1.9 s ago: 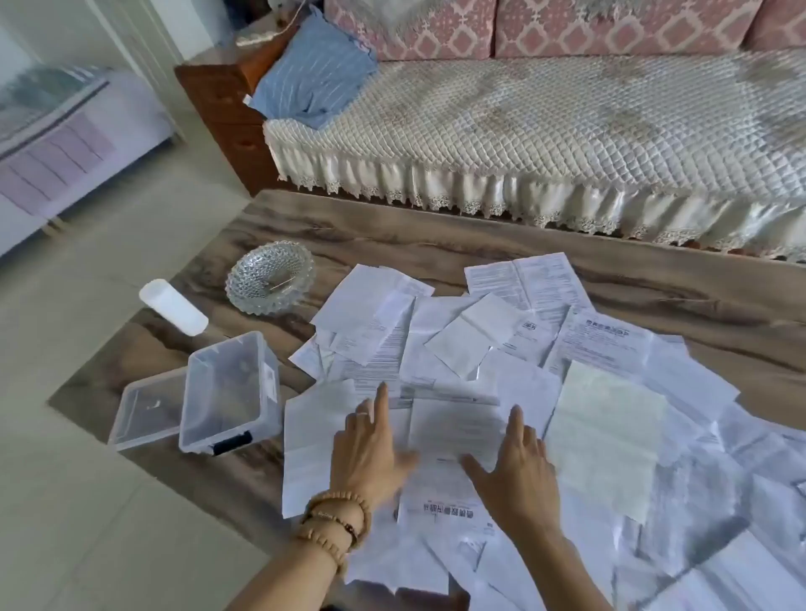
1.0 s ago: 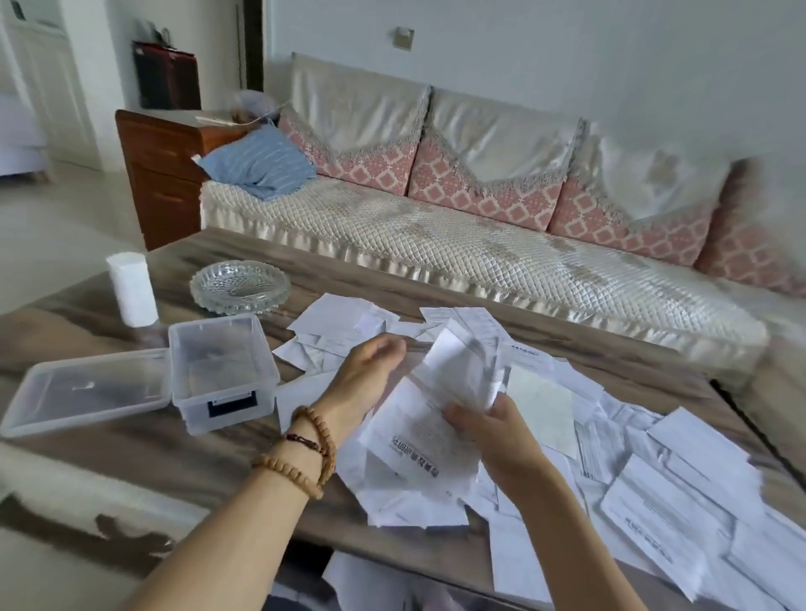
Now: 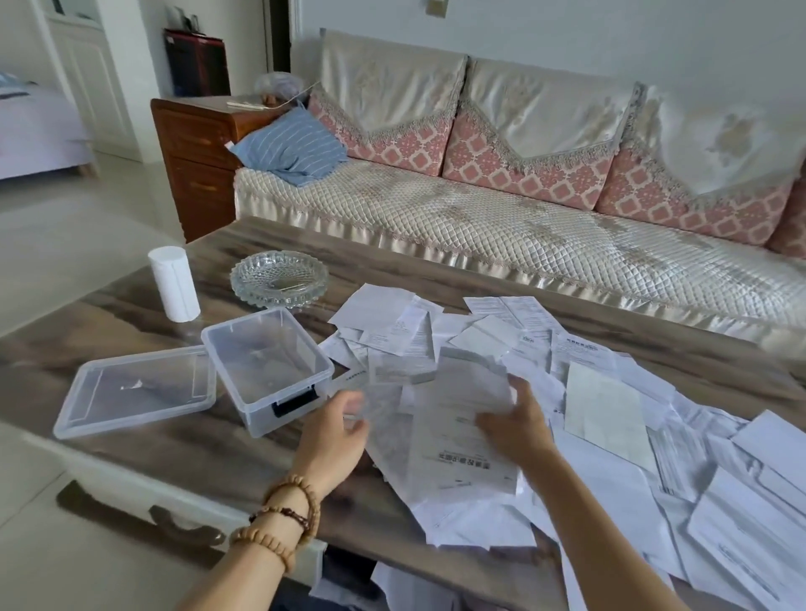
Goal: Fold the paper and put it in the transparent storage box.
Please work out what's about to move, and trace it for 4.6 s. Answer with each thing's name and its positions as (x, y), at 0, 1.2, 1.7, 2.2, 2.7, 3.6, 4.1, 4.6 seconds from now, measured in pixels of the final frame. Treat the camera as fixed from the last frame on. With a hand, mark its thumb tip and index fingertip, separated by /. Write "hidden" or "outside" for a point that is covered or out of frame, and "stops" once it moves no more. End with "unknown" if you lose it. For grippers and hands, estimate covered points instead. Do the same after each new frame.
stack of white printed papers: (458, 435) (448, 459) (392, 467) (381, 437) (331, 436) (329, 441) (328, 438) (330, 434)
left hand: (364, 418)/(365, 394) (410, 435)/(422, 430) (373, 437)/(394, 419) (330, 440)/(331, 406) (301, 456)/(303, 438) (305, 453)/(303, 425) (306, 439)/(305, 421) (300, 438)/(303, 430)
right hand: (485, 419)/(498, 379) (459, 453)/(459, 448) (445, 454)/(446, 428) (427, 450)/(421, 443) (370, 460)/(369, 464) (349, 458)/(351, 438) (362, 450)/(359, 437) (371, 445)/(371, 435)

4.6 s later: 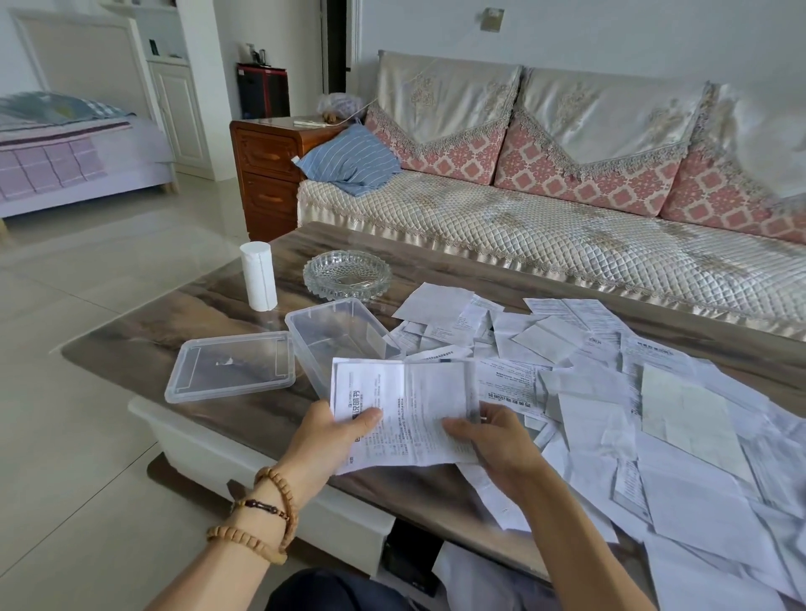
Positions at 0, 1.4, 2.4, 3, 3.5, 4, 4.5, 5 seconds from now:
stack of white printed papers: (405, 412) (405, 451) (407, 444) (410, 446) (404, 445) (409, 449) (403, 445) (427, 420)
left hand: (377, 413)/(379, 407) (400, 453)/(357, 472) (392, 410)/(364, 411) (400, 451)/(406, 428) (376, 447)/(396, 425) (376, 448)/(395, 427) (377, 447)/(395, 428) (357, 413)/(364, 371)
right hand: (443, 426)/(442, 416) (427, 463)/(461, 499) (455, 453)/(452, 461) (450, 439)/(460, 441) (437, 463)/(441, 434) (458, 450)/(464, 437) (430, 445)/(460, 453) (464, 439)/(458, 432)

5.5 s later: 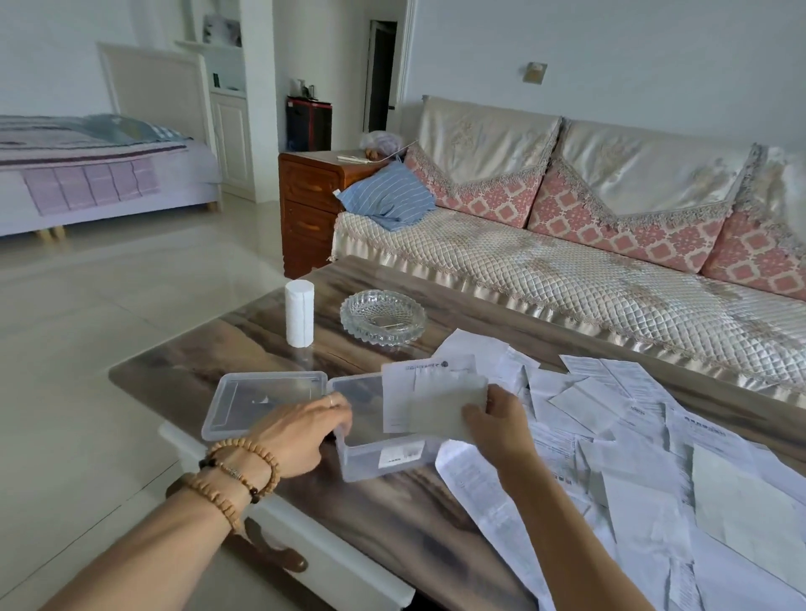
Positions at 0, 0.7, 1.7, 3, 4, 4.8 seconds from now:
stack of white printed papers: (432, 399) (363, 420) (407, 463) stops
transparent storage box: (388, 426) (378, 417) (370, 420) stops
stack of white paper slips: hidden hidden (553, 459) (485, 491) (417, 475) (489, 495)
large printed paper sheet: (491, 510) (491, 510) (491, 510) (507, 512) (477, 515) (583, 585)
left hand: (305, 432)/(345, 433) (312, 425)/(348, 405) (498, 485)/(464, 464) (468, 490)/(478, 466) (403, 460)/(411, 456) (487, 489)/(489, 479)
right hand: (472, 412)/(466, 410) (401, 402)/(399, 413) (561, 519)/(582, 466) (575, 559)/(587, 510) (570, 440)/(565, 461) (511, 514)/(498, 510)

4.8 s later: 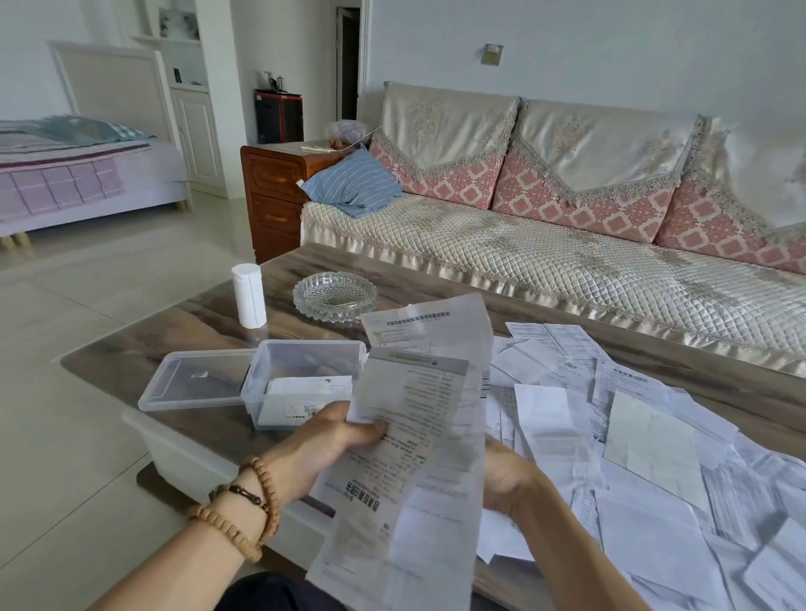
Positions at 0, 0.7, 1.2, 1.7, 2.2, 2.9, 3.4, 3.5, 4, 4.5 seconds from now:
stack of white paper slips: (401, 435) (404, 478) (415, 476) (396, 466) (400, 491) (415, 452) (414, 416) (412, 419) (387, 422) (392, 413)
large printed paper sheet: (422, 472) (418, 489) (407, 517) stops
left hand: (391, 426)/(400, 421) (400, 419)/(393, 424) (398, 443)/(382, 395) (404, 437)/(396, 448) (373, 450)/(390, 469) (368, 421)/(351, 400) (381, 428)/(366, 419) (379, 425)/(364, 417) (366, 429)/(357, 407) (372, 430)/(365, 405)
right hand: (408, 444)/(392, 438) (440, 434)/(458, 398) (582, 455)/(572, 452) (389, 525)/(390, 496) (371, 500)/(397, 461) (413, 442)/(429, 431) (440, 427)/(434, 416) (448, 431)/(452, 409) (405, 447)/(405, 427) (400, 439)/(407, 431)

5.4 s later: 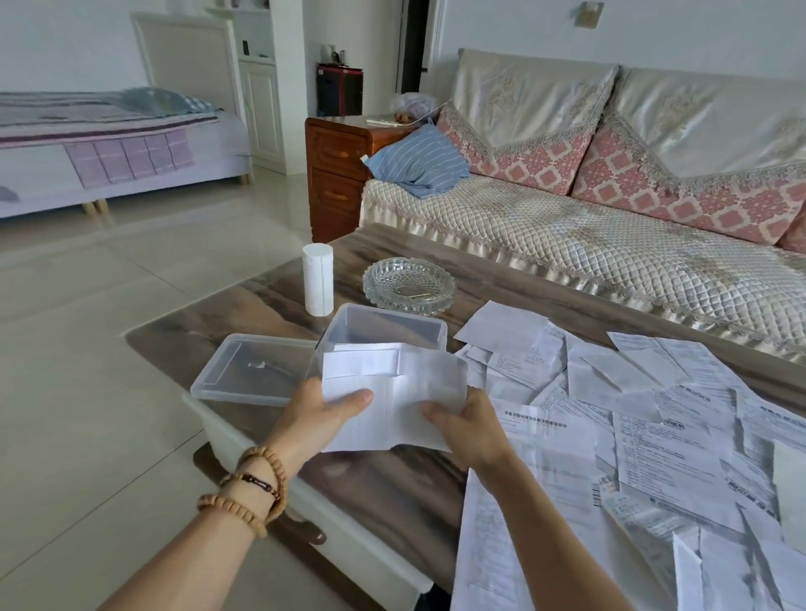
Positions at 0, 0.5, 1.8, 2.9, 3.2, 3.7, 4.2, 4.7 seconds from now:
stack of white paper slips: (394, 397) (323, 451) (345, 455) (345, 455) (345, 455) (345, 455) (345, 455) (326, 428)
large printed paper sheet: (535, 491) (535, 491) (525, 525) (510, 528) (509, 532) (506, 523) (446, 420) (343, 430)
left hand: (373, 388)/(366, 385) (310, 435)/(299, 415) (514, 529)/(474, 566) (534, 534)/(547, 486) (526, 595)/(520, 480) (501, 586)/(506, 520) (334, 392)/(329, 397) (307, 425)/(285, 422)
right hand: (425, 405)/(419, 401) (380, 456)/(381, 445) (586, 563)/(597, 598) (560, 501)/(574, 516) (538, 535)/(554, 514) (550, 527)/(583, 504) (499, 455)/(496, 470) (366, 437)/(365, 452)

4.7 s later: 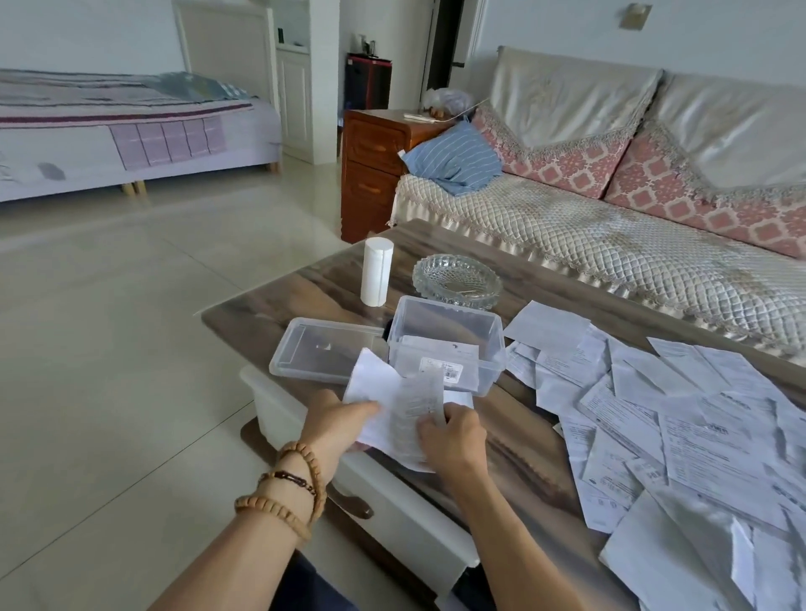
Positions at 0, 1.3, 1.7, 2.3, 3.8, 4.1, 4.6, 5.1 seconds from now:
stack of white paper slips: (397, 409) (504, 428) (488, 425) (495, 428) (474, 445) stops
large printed paper sheet: (405, 413) (503, 433) (487, 431) (489, 435) hidden hidden hidden hidden
left hand: (380, 406)/(357, 402) (477, 415)/(477, 405) (470, 413)/(477, 410) (460, 405)/(459, 415) (464, 431)/(437, 417) (448, 413)/(422, 407) (458, 406)/(422, 399) (444, 440)/(452, 432)
right hand: (433, 421)/(434, 433) (528, 450)/(532, 435) (505, 412)/(501, 383) (509, 403)/(532, 401) (513, 450)/(518, 462) (514, 439)/(521, 454) (513, 436)/(521, 449) (512, 430)/(523, 438)

